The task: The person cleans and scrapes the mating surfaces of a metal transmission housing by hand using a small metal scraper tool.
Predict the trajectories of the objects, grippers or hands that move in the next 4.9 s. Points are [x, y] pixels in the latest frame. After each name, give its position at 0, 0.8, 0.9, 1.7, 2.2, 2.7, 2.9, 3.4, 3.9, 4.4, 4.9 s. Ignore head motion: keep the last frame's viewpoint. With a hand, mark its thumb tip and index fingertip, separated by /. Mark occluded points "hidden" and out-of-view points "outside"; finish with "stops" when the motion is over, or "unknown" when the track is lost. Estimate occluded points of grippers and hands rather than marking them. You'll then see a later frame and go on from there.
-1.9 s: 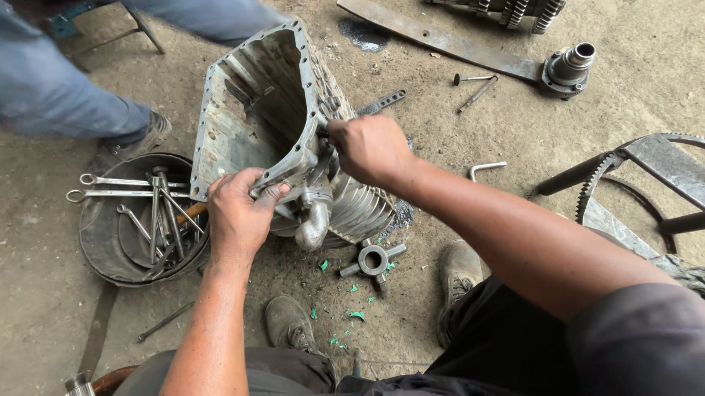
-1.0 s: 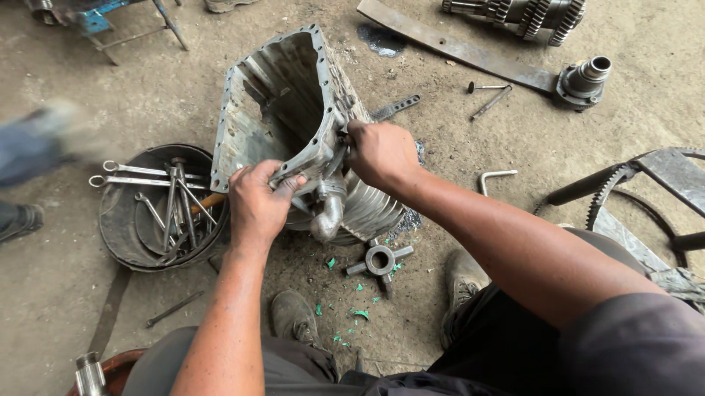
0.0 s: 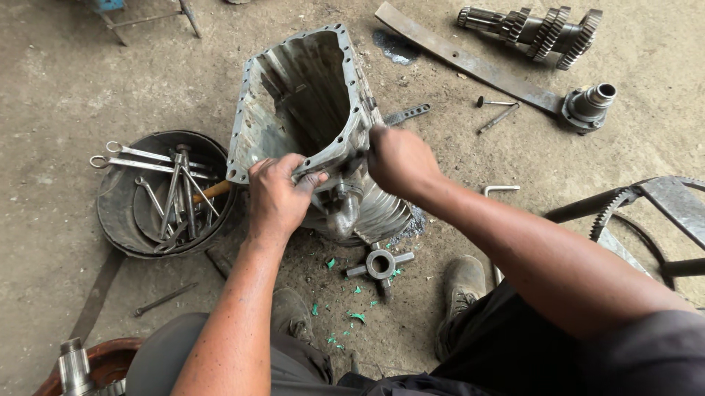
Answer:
small metal scraper: [359, 155] [386, 156] [384, 165] [375, 171] [376, 174] [377, 170] [384, 165] [381, 171] [382, 158] [376, 176] [384, 166]
right hand: [370, 150]/[375, 155] [398, 152]/[401, 150] [397, 162]/[398, 160] [378, 172]/[380, 172] [378, 172]/[379, 168] [389, 160]/[386, 165] [385, 163]/[391, 167] [395, 162]/[390, 169] [404, 157]/[394, 163] [394, 165]/[390, 170] [402, 163]/[395, 169]

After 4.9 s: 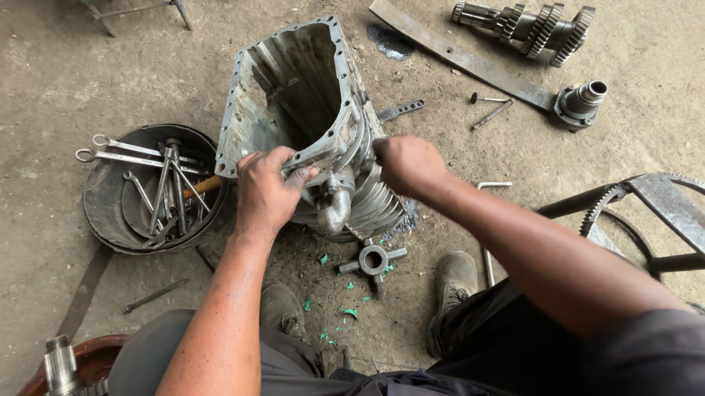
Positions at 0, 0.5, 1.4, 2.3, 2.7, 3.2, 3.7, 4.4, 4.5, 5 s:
ribbed metal transmission housing: [312, 130] [321, 126] [347, 128] [345, 142] [340, 149] [334, 145] [325, 138] [314, 135] [316, 140] [313, 135]
small metal scraper: [376, 160] [386, 147] [384, 148] [368, 174] [344, 171] [339, 176] [345, 173] [343, 159] [339, 173] [344, 160]
left hand: [317, 170]/[299, 160] [317, 169]/[297, 159] [323, 169]/[297, 152] [318, 157]/[297, 167] [301, 164]/[277, 173] [307, 155]/[280, 166] [311, 151]/[284, 161] [309, 151]/[285, 165] [312, 149]/[289, 161] [318, 148]/[294, 156]
right hand: [394, 157]/[387, 163] [397, 144]/[396, 145] [389, 145]/[391, 146] [390, 189]/[366, 172] [364, 192]/[342, 171] [353, 201]/[336, 182] [348, 182]/[336, 168] [356, 188]/[341, 171] [352, 189]/[338, 175] [350, 189]/[343, 174]

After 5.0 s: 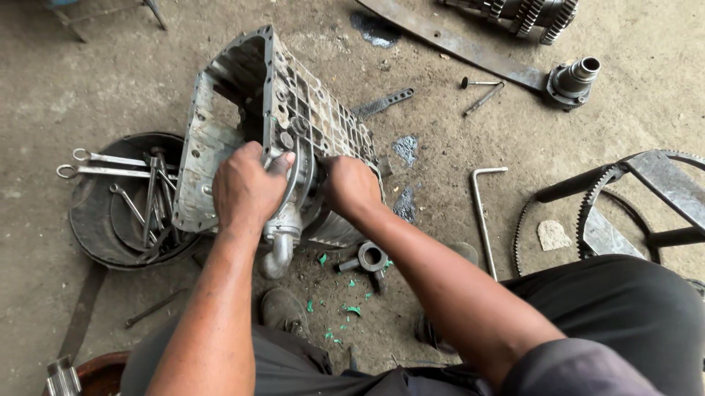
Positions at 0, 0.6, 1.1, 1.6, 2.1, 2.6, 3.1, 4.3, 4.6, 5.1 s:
small metal scraper: [322, 163] [328, 163] [326, 165] [332, 173] [330, 174] [342, 163] [336, 150] [329, 143] stops
right hand: [330, 193]/[322, 177] [339, 188]/[325, 169] [343, 185]/[331, 170] [341, 184]/[324, 170] [337, 178]/[324, 161] [351, 173]/[336, 154] [341, 151]/[322, 145] [334, 141]/[318, 139] [338, 141]/[321, 145] [336, 139]/[323, 144]

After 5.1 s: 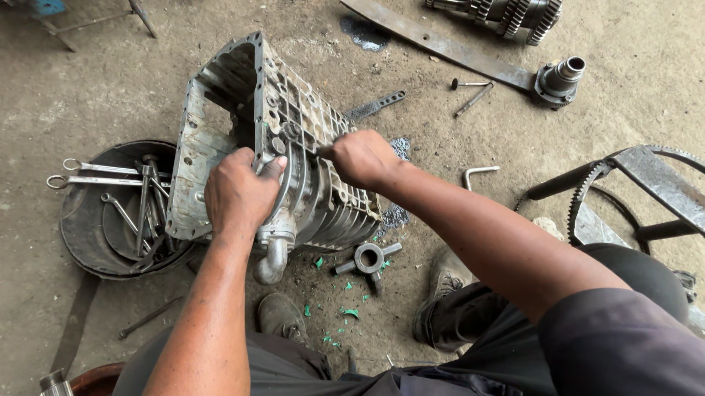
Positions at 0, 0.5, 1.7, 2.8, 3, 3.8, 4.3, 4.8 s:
small metal scraper: [323, 153] [320, 159] [322, 168] [329, 158] [306, 169] [313, 154] [309, 142] [311, 141]
right hand: [330, 147]/[318, 152] [338, 163]/[320, 162] [341, 170]/[326, 168] [334, 169]/[319, 155] [318, 177]/[304, 168] [334, 156]/[316, 154] [328, 146]/[323, 154] [334, 153]/[317, 147]

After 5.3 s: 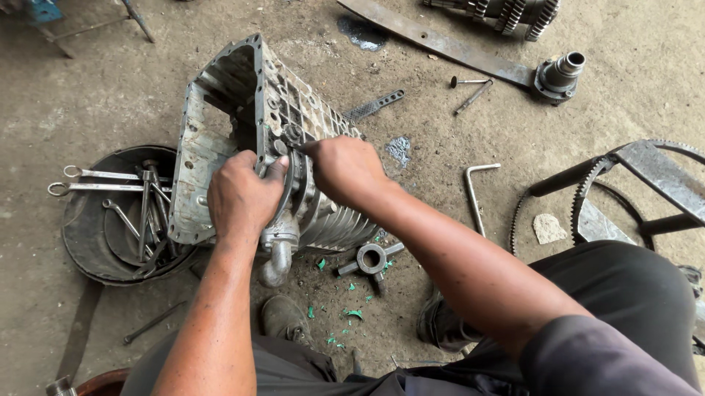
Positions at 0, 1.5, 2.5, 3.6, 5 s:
ribbed metal transmission housing: [275, 148] [296, 148] [300, 145] [304, 140] [295, 140]
small metal scraper: [303, 150] [309, 140] [305, 143] [320, 118] [336, 130]
left hand: [286, 159]/[263, 175] [273, 149]/[253, 182] [281, 158]/[252, 186] [286, 137]/[258, 151] [279, 136]/[253, 138]
right hand: [324, 156]/[297, 144] [330, 142]/[321, 142] [320, 143]/[307, 147] [337, 128]/[340, 139] [351, 155]/[333, 139]

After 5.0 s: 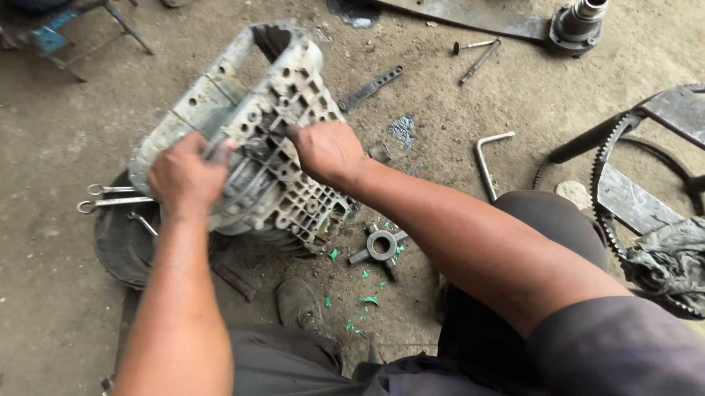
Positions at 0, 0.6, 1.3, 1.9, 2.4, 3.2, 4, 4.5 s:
small metal scraper: [289, 126] [279, 136] [273, 146] [270, 146] [273, 147] [282, 150] [279, 146] [284, 150]
right hand: [309, 150]/[290, 136] [294, 146]/[287, 136] [298, 161]/[298, 163] [300, 143]/[289, 143] [295, 160]/[296, 167] [288, 150]/[298, 162] [298, 136]/[307, 142] [288, 141]/[291, 151]

